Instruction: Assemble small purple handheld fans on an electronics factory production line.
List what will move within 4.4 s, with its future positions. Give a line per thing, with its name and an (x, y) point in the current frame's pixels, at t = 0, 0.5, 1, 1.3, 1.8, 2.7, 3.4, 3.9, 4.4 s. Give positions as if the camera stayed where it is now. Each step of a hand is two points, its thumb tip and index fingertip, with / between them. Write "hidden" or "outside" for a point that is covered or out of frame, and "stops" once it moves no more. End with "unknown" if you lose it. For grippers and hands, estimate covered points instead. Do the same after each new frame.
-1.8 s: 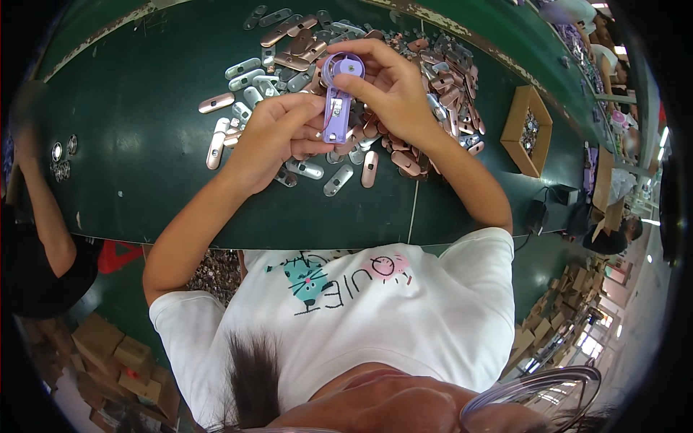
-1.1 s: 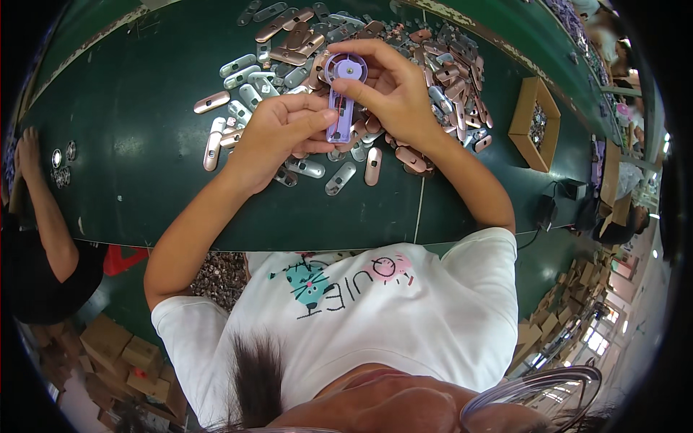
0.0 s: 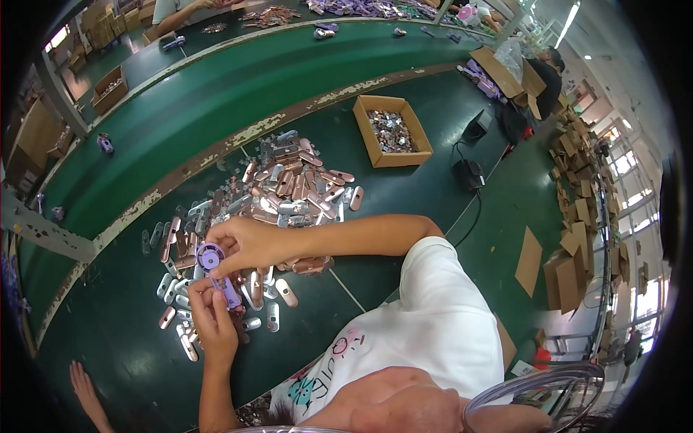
purple fan housing: (218, 273) (200, 270) (189, 293) (177, 129) (159, 102) stops
oval metallic cover plate: hidden hidden hidden hidden hidden hidden (184, 253) (193, 277) (196, 278)
left hand: (217, 290)/(216, 281) (240, 296)/(236, 293) (256, 299)/(243, 294) (234, 280)/(214, 268) (224, 291)/(218, 283) (206, 282)/(198, 271) (198, 289)/(179, 260) (185, 280)/(182, 269) (196, 283)/(176, 263)
right hand: (216, 278)/(210, 263) (216, 268)/(210, 250) (223, 261)/(211, 244) (186, 115)/(190, 104) (194, 208)/(185, 203) (211, 217)/(214, 212) (225, 203)/(226, 199) (206, 273)/(195, 265) (212, 272)/(200, 269)

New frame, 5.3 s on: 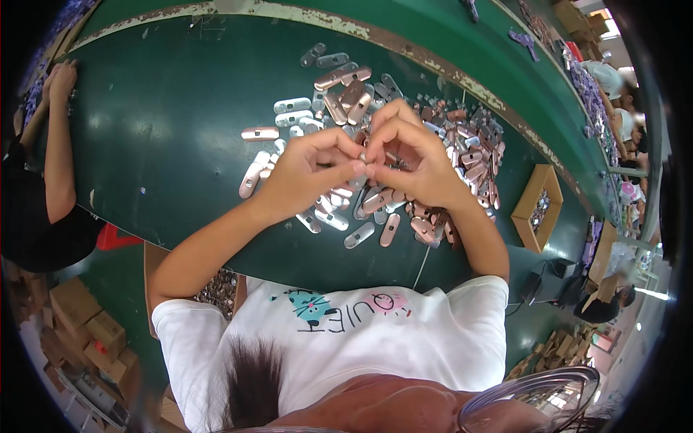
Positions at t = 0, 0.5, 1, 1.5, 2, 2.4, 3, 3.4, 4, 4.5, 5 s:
purple fan housing: hidden outside outside (397, 155) (378, 150) (372, 148) (369, 147) (365, 142) (370, 141) (372, 145) (376, 146)
oval metallic cover plate: (360, 169) (370, 154) hidden hidden hidden hidden hidden hidden hidden hidden hidden
left hand: (360, 167)/(361, 160) (363, 163)/(364, 157) (363, 158)/(366, 150) (369, 165)/(375, 158) (350, 160)/(362, 153) (353, 162)/(362, 150) (354, 166)/(360, 155) (349, 165)/(343, 132) (351, 162)/(347, 131) (360, 173)/(362, 159) (357, 168)/(362, 155)
right hand: (369, 171)/(367, 155) outside outside (422, 134)/(426, 97) (378, 143)/(381, 105) (371, 142)/(375, 107) (369, 142)/(367, 107) (376, 152)/(375, 115) (377, 145)/(379, 120) (385, 139)/(375, 119) (392, 138)/(376, 119)

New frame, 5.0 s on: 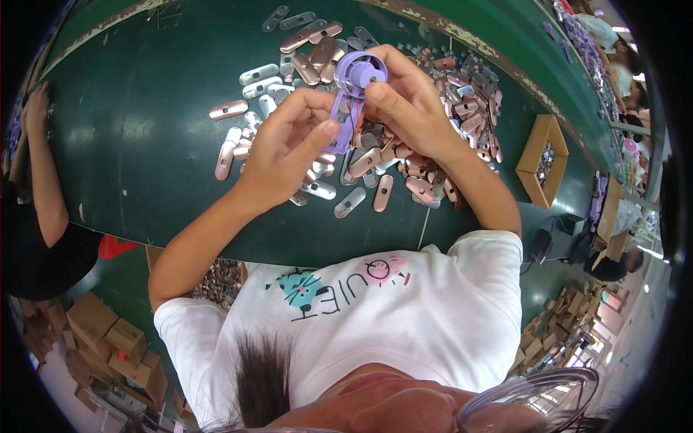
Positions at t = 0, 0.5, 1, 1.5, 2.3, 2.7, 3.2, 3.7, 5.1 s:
purple fan housing: (352, 100) (354, 86) (356, 97) (354, 81) hidden hidden hidden hidden hidden
oval metallic cover plate: hidden hidden hidden hidden hidden (325, 104) (323, 84) (318, 100) (328, 112)
left hand: (334, 127)/(339, 113) (346, 137)/(337, 119) (345, 163)/(347, 149) (357, 153)/(336, 86) (334, 151)/(332, 123) (326, 134)/(323, 123) (313, 98)/(315, 92) (315, 103)/(322, 90) (311, 100)/(328, 101)
right hand: (367, 87)/(348, 71) (374, 80)/(367, 59) (388, 78)/(366, 67) (363, 39)/(359, 24) (416, 22)/(413, 13) (404, 31)/(404, 26) (341, 97)/(336, 79) (338, 102)/(330, 85) outside

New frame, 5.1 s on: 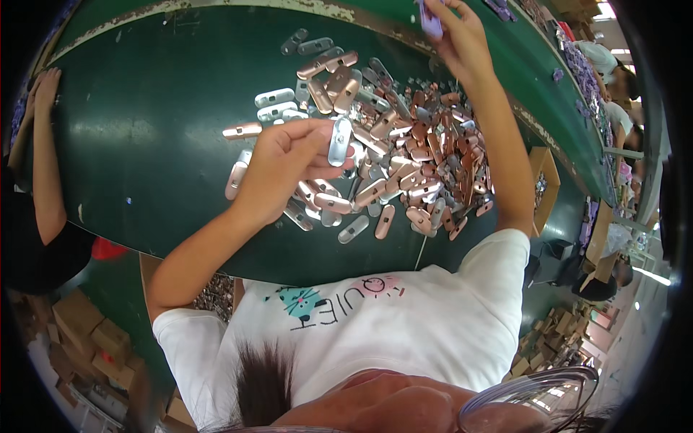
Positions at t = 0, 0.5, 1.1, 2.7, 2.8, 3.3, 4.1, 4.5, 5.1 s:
purple fan housing: (430, 17) (367, 136) (363, 137) (360, 119) (366, 120) (369, 118) (371, 129) hidden hidden
left hand: (326, 130)/(340, 130) (333, 142)/(353, 140) (344, 153)/(356, 145) (348, 147)/(353, 120) (348, 145)/(353, 119) (360, 168)/(353, 142) (367, 186)/(341, 169) (348, 157)/(340, 133) (329, 160)/(337, 136)
right hand: (425, 0)/outside (359, 127)/(380, 94) (356, 131)/(378, 96) (367, 120)/(366, 103) (370, 121)/(366, 100) (378, 116)/(375, 97) (380, 122)/(379, 103) outside (414, 79)/(415, 71)

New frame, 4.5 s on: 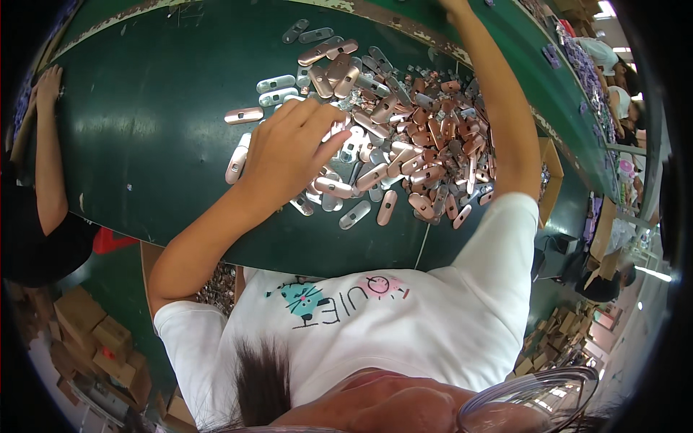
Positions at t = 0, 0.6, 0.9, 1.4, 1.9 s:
left hand: (338, 141)/(328, 119) (320, 147)/(326, 122) (319, 140)/(316, 122) (326, 127)/(331, 116) (321, 120)/(327, 116)
right hand: outside (400, 64)/(401, 56) (397, 69)/(399, 65) (345, 124)/(339, 108) (356, 105)/(345, 90)

